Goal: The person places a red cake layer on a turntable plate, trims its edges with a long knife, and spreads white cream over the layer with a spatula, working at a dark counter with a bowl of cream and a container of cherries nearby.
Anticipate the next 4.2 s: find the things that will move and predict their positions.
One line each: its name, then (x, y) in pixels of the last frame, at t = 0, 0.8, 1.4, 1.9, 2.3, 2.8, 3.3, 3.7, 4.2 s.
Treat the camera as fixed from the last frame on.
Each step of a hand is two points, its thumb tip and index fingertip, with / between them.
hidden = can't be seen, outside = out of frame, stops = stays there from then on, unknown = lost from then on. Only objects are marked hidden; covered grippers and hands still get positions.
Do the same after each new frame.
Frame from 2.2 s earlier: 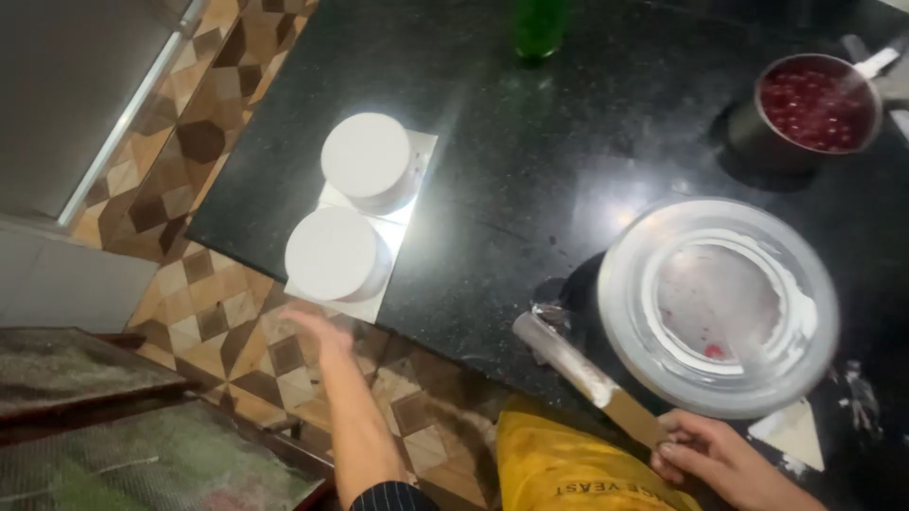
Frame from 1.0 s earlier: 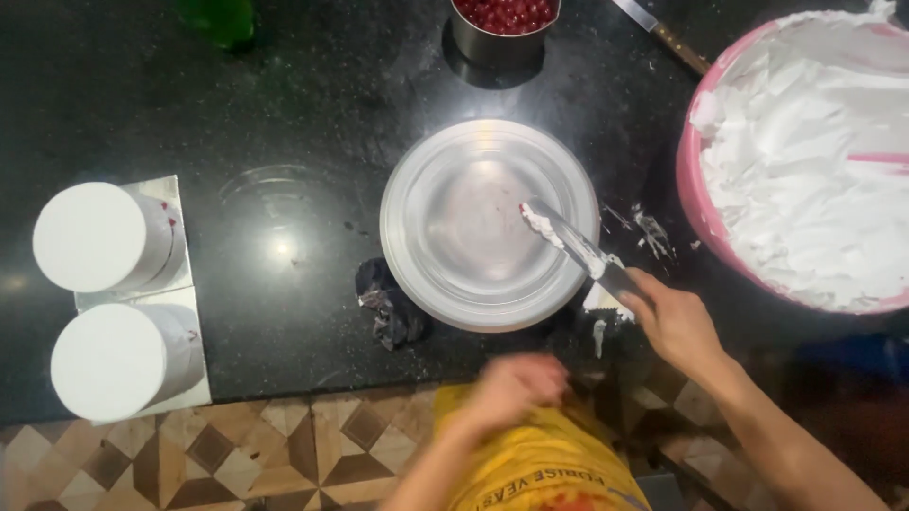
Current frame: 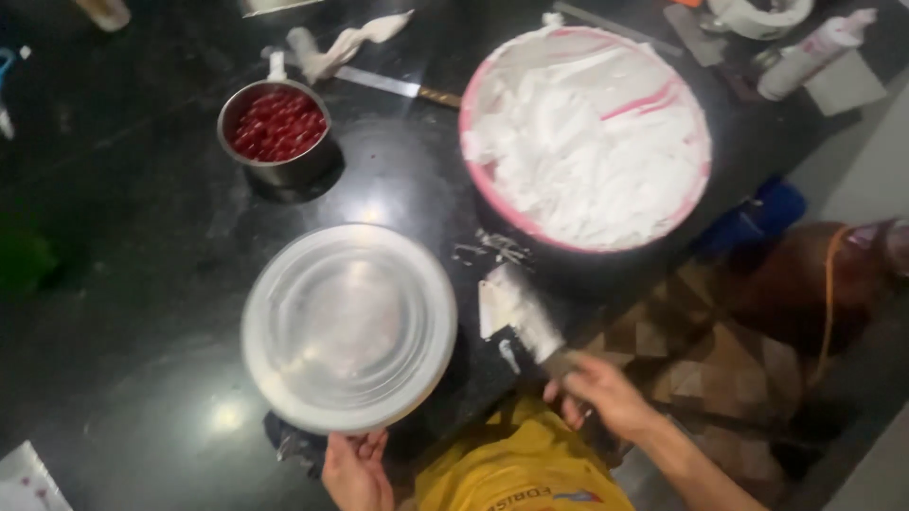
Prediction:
round silver cake turntable: (349, 326) (382, 375) stops
metal icing spatula: (540, 338) (625, 342) (348, 479) (367, 422) (381, 410) outside outside (454, 507) (432, 428)
red layered cake: hidden hidden hidden hidden hidden outside outside (357, 509) (344, 405)
square silver cake board: hidden hidden hidden hidden hidden outside outside (371, 498) (341, 406)
right hand: (567, 378)/(555, 369) (643, 384)/(632, 361) (398, 491)/(401, 494) (395, 446)/(415, 468) (412, 439)/(423, 453) outside outside/(481, 502) (480, 486)/(487, 460) (442, 423)/(456, 408)

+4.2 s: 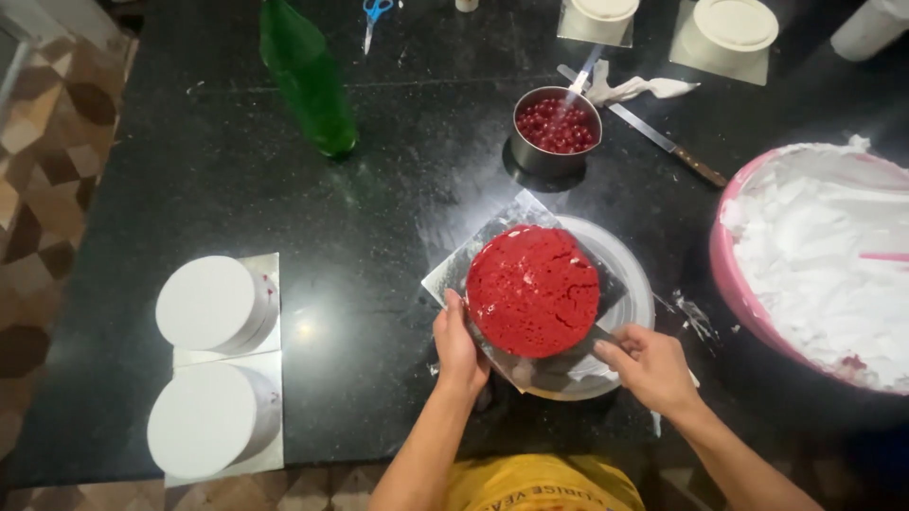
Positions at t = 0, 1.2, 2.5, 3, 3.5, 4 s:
metal icing spatula: (602, 342) (604, 359) (713, 374) stops
red layered cake: (533, 291) (554, 299) (537, 292) (548, 299) (541, 301) (532, 296)
square silver cake board: (523, 294) (398, 251) stops
left hand: (448, 295)/(479, 287) (561, 360)/(563, 304) (521, 283)/(494, 262) (512, 281)/(487, 256) (512, 281)/(490, 259) (522, 282)/(497, 257)
right hand: (600, 350)/(610, 350) (615, 362)/(631, 351) (585, 262)/(583, 234) (612, 269)/(599, 246) (594, 283)/(600, 253) (581, 288)/(593, 253)

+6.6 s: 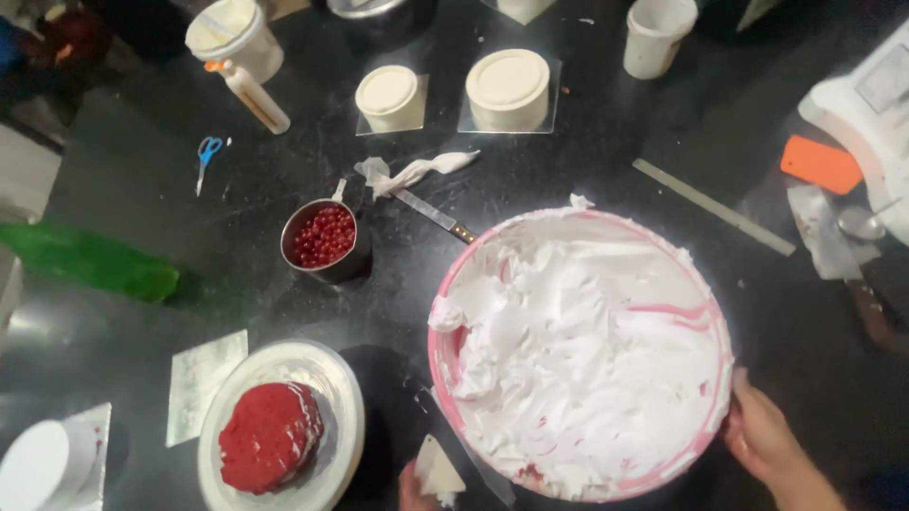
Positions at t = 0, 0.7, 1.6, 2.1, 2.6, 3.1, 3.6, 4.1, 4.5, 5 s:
round silver cake turntable: (281, 433) (281, 433) (281, 433) (261, 453) (243, 451) stops
long knife with wooden handle: (429, 212) (418, 226) (501, 359) (384, 451) (388, 488) (346, 464) (351, 488) (384, 465) (367, 474) (359, 480)
red layered cake: (270, 436) (270, 436) (270, 436) (270, 436) (270, 436) (266, 448) (256, 450) (247, 447) (241, 444) (231, 447)
pink bowl of white cream: (579, 352) (602, 319) stops
right hand: (738, 357)/(706, 363) (418, 302)/(426, 298) (449, 450)/(456, 454) outside outside outside outside outside outside outside

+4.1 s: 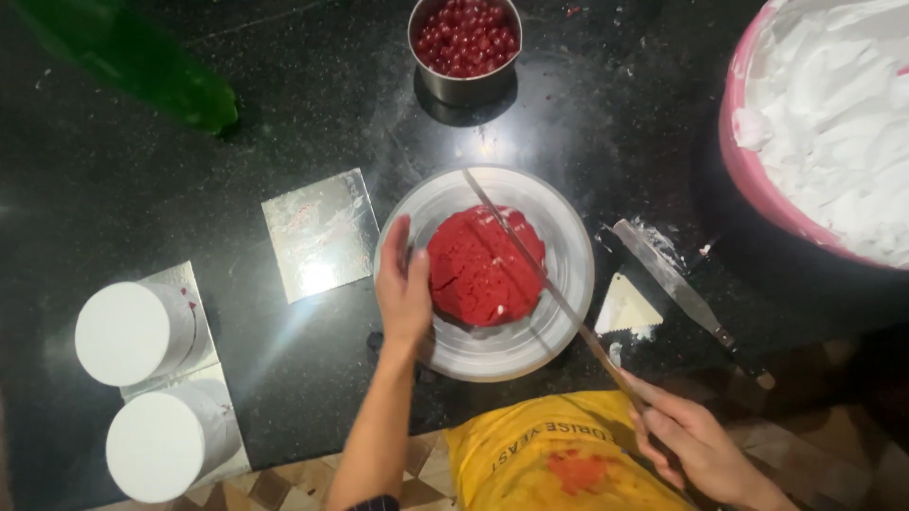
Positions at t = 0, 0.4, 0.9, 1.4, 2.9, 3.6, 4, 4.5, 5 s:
long knife with wooden handle: (557, 295) (539, 304) (525, 310) (611, 273) (584, 317) (563, 330) (560, 333) (548, 328) (542, 327)
left hand: (425, 253)/(404, 219) (449, 238)/(447, 213) (443, 244)/(436, 221) (415, 209)/(404, 170) (396, 340)/(360, 316) (446, 253)/(449, 223) (452, 254)/(460, 230) stops
right hand: (646, 408)/(616, 380) (624, 413)/(599, 374) (607, 410)/(584, 371) (662, 414)/(642, 359) (641, 399)/(621, 359) (634, 426)/(611, 383) (632, 430)/(611, 390) (625, 431)/(604, 386) (624, 433)/(605, 392)

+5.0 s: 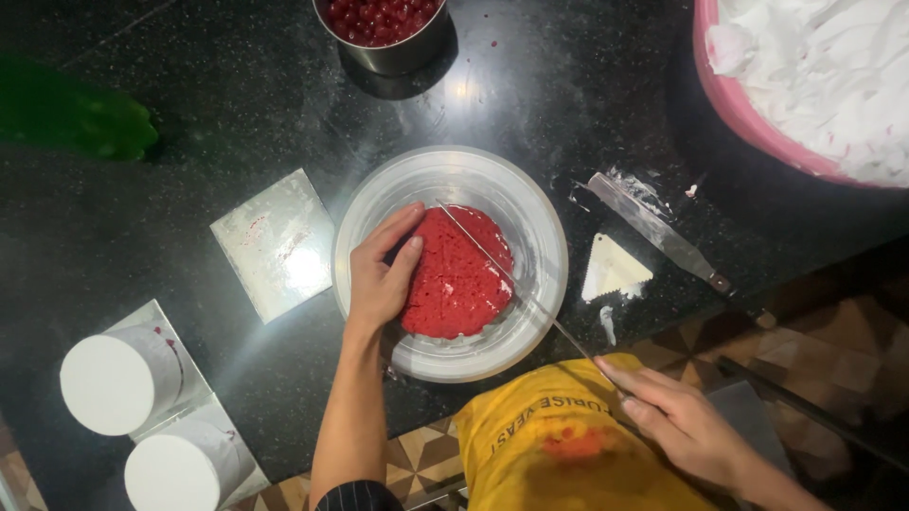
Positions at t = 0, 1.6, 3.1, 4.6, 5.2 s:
long knife with wooden handle: (533, 301) (523, 297) (540, 281) (536, 293) (531, 288)
left hand: (417, 241)/(419, 213) (417, 241)/(425, 216) (405, 238)/(409, 212) (415, 230)/(423, 191) (414, 227)/(423, 192)
right hand: (630, 401)/(606, 359) (596, 375)/(571, 333) (603, 356)/(580, 317) (606, 374)/(579, 333) (602, 365)/(577, 326)

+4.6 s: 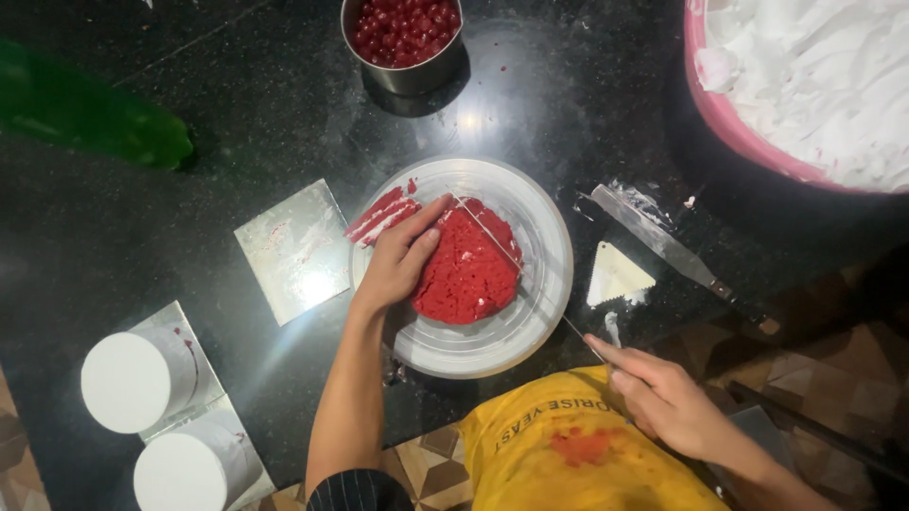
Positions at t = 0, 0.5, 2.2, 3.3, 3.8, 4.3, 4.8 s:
round silver cake turntable: (462, 268) (462, 268) (462, 268) (462, 268) (462, 268) (482, 254) (479, 255)
long knife with wooden handle: (547, 298) (543, 292) hidden (626, 253) (656, 174) (648, 159) (645, 163)
red layered cake: (464, 264) (466, 262) (487, 265) (473, 253) stops
left hand: (434, 234)/(443, 199) (434, 231)/(443, 200) (466, 225)/(476, 193) (437, 219)/(447, 189) (337, 244)/(336, 226) (418, 335)/(439, 337) (481, 369)/(490, 353)

